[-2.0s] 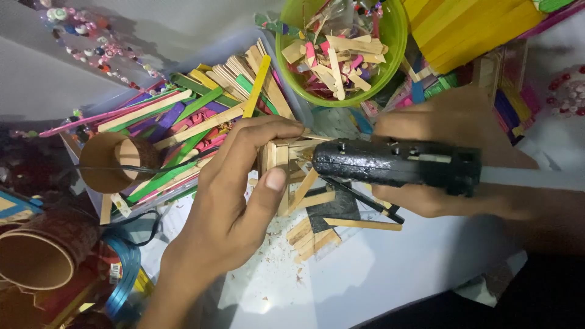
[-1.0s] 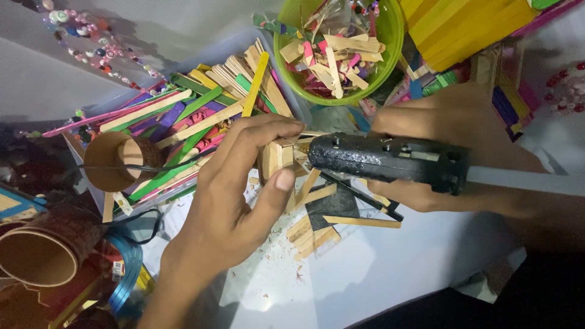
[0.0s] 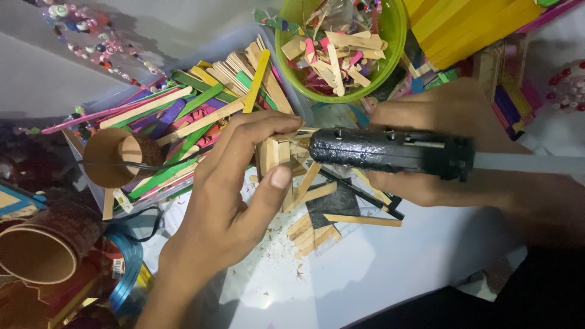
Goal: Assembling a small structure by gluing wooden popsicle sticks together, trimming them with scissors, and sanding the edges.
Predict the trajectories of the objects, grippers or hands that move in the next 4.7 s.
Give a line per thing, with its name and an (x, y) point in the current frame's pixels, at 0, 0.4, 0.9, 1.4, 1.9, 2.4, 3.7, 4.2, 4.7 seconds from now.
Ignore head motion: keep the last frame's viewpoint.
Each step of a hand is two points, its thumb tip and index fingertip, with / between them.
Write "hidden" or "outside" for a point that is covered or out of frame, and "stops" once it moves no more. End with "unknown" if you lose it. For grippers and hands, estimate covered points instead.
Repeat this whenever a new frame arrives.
wooden popsicle-stick structure: (285, 167) (262, 150) (253, 154) (253, 153) (253, 152) (251, 150) (243, 144) (249, 146) (116, 178)
black hot glue gun: (390, 152) (431, 186) (389, 192) (391, 189) (391, 188) (393, 182) (387, 173) (382, 170) (400, 96)
left hand: (281, 166)/(296, 126) (228, 152)/(252, 102) (213, 157)/(238, 99) (213, 157)/(239, 100) (216, 156)/(237, 97) (215, 156)/(236, 99) (221, 151)/(226, 100) (246, 167)/(230, 109) (44, 226)/(82, 126)
right hand: (366, 160)/(381, 144) (429, 223)/(405, 193) (369, 177)/(384, 173) (378, 172)/(392, 169) (386, 159)/(395, 165) (378, 197)/(387, 162) (377, 174)/(387, 161) (373, 173)/(386, 163) (368, 130)/(370, 73)

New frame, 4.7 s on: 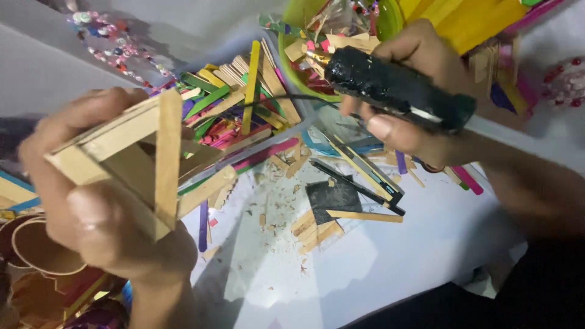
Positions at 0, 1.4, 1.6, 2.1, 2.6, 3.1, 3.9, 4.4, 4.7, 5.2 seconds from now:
wooden popsicle-stick structure: (137, 163) (118, 209) (123, 201) (248, 179) (246, 180) (262, 182) (294, 142) (316, 150) stops
black hot glue gun: (395, 89) (256, 168) (256, 168) (256, 168) (256, 168) (256, 168) hidden hidden hidden hidden
plain wooden popsicle stick: (365, 216) (365, 216) (351, 216) (349, 199) (348, 184) (338, 184) (400, 133) (348, 170) (343, 168) (340, 165)
black sandpaper square: (333, 198) (333, 198) (333, 198) (333, 198) (333, 198) (333, 207) (336, 211) stops
left hand: (81, 197)/(106, 118) (46, 280)/(94, 134) (91, 261)/(125, 132) (213, 212)/(218, 124) (211, 214)/(222, 128) (230, 218)/(238, 135) (275, 173)/(267, 116) (305, 182)/(294, 134) stops
right hand: (367, 123)/(369, 70) (294, 178)/(282, 166) (333, 210)/(334, 198) (347, 196)/(335, 188) (358, 196)/(356, 190) (357, 193)/(343, 183) (413, 142)/(411, 114) (362, 176)/(362, 154) (360, 175)/(356, 155) (350, 172)/(351, 152)

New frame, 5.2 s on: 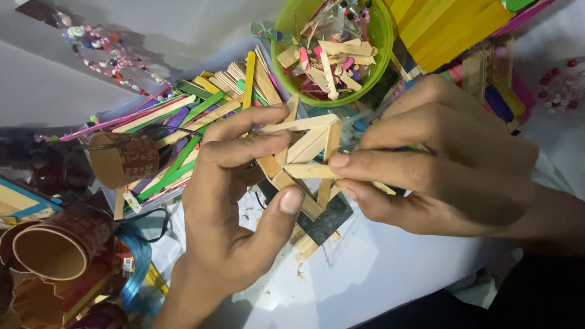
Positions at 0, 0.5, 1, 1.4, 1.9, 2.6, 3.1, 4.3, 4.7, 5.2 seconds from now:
wooden popsicle-stick structure: (302, 160) (303, 161) (303, 161) (305, 162) (306, 163) (278, 160) (281, 162) (292, 163) stops
left hand: (289, 189)/(279, 142) (291, 187)/(280, 142) (291, 187)/(283, 140) (292, 188)/(284, 142) (286, 179)/(283, 148) (252, 177)/(248, 150) (257, 180)/(252, 152) (240, 185)/(269, 148) (273, 179)/(256, 167) (273, 179)/(258, 169)
right hand: (338, 180)/(337, 161) (338, 178)/(332, 165) (338, 175)/(338, 167) (339, 174)/(337, 166) (332, 179)/(330, 173) (354, 184)/(347, 153) (350, 189)/(339, 149) (353, 184)/(348, 160) (347, 186)/(345, 166) (346, 184)/(343, 167)

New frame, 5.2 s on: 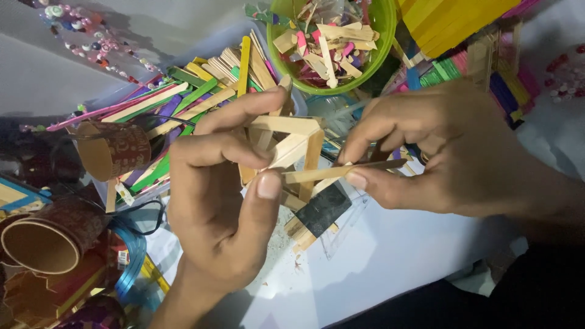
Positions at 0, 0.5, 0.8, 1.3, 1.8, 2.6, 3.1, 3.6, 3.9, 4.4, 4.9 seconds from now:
wooden popsicle-stick structure: (285, 155) (293, 154) (292, 155) (298, 159) (295, 160) (303, 156) (306, 150) (317, 177) (303, 168) (292, 174) (306, 185)
plain wooden popsicle stick: (338, 171) (339, 168) (343, 166) (350, 162) (350, 171) (357, 169) (358, 159) (366, 176) (358, 183) (337, 197) (342, 210)
left hand: (269, 170)/(253, 161) (261, 180)/(264, 152) (274, 171)/(267, 155) (283, 174)/(271, 158) (319, 178)/(273, 150) (157, 176)/(208, 180) (286, 191)/(274, 156) (287, 214)/(284, 189) (306, 227)/(271, 154) (318, 218)/(293, 130) (272, 204)/(297, 136)
right hand: (347, 175)/(343, 158) (353, 169)/(346, 154) (354, 170)/(349, 157) (357, 164)/(355, 152) (351, 174)/(352, 167) (371, 167)/(364, 155) (368, 158)/(368, 155) (374, 182)/(371, 174) (365, 189)/(361, 178) (355, 208)/(346, 197) (361, 224)/(382, 207)

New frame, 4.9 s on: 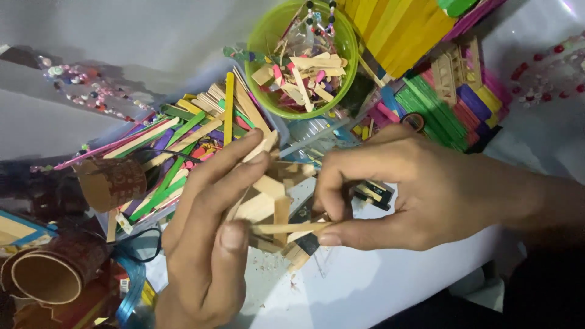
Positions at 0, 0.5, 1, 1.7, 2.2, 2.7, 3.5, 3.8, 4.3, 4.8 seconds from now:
wooden popsicle-stick structure: (268, 206) (259, 234) (297, 228) (238, 198) (250, 199) (255, 193) (245, 197) (246, 197) (254, 193) (242, 192)
plain wooden popsicle stick: (306, 227) (296, 259) (322, 248) (288, 229) (287, 223) (284, 215) (284, 216) (283, 215) (292, 206) (282, 206)
left hand: (230, 225)/(259, 163) (274, 241)/(267, 227) (292, 267)/(299, 223) (278, 235)/(219, 172) (274, 217)/(238, 172) (271, 208)/(239, 189) (243, 208)/(223, 190) (242, 204)/(221, 194) (237, 226)/(228, 188) (216, 207)/(206, 193)
right hand: (324, 238)/(343, 221) (326, 214)/(331, 209) (317, 227)/(321, 217) (346, 236)/(347, 222) (331, 194)/(308, 176) (296, 222)/(292, 208) (301, 237)/(292, 204) (305, 231)/(293, 204) (305, 212)/(305, 204) (300, 225)/(293, 200)

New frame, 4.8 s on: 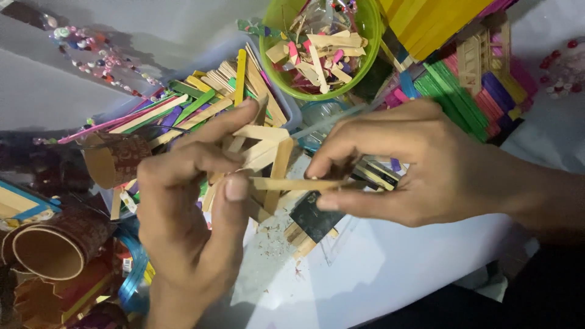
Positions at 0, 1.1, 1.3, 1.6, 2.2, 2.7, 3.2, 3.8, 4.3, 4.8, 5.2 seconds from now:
wooden popsicle-stick structure: (261, 166) (318, 246) (325, 243) (324, 239) (331, 237) (327, 196) (304, 212) (310, 215) (300, 214) (304, 207) (297, 203)
plain wooden popsicle stick: (302, 185) (349, 224) (349, 224) (365, 223) (333, 184) (308, 134) (307, 134) (311, 152) (312, 154) (316, 159) (305, 150)
craft knife with pale yellow handle: (375, 174) (375, 174) (375, 174) (375, 174) (375, 174) (405, 103) (439, 23) (382, 153) (370, 174) (366, 173) (362, 169)
left hand: (233, 180)/(223, 166) (314, 285)/(317, 201) (331, 283)/(339, 225) (312, 306)/(315, 183) (326, 280)/(330, 184) (323, 241)/(308, 143) (304, 266)/(304, 144) (281, 229)/(316, 172) (271, 222)/(310, 170) (273, 217)/(313, 174) (267, 202)/(307, 171)
right hand: (318, 206)/(311, 179) (358, 226)/(343, 212) (359, 231)/(340, 218) (377, 227)/(370, 227) (441, 71)/(428, 111) (368, 171)/(356, 159) (449, 81)/(423, 65) (399, 134)/(390, 126) (372, 185)/(370, 164) (372, 184)/(369, 152) (375, 173)/(363, 162)

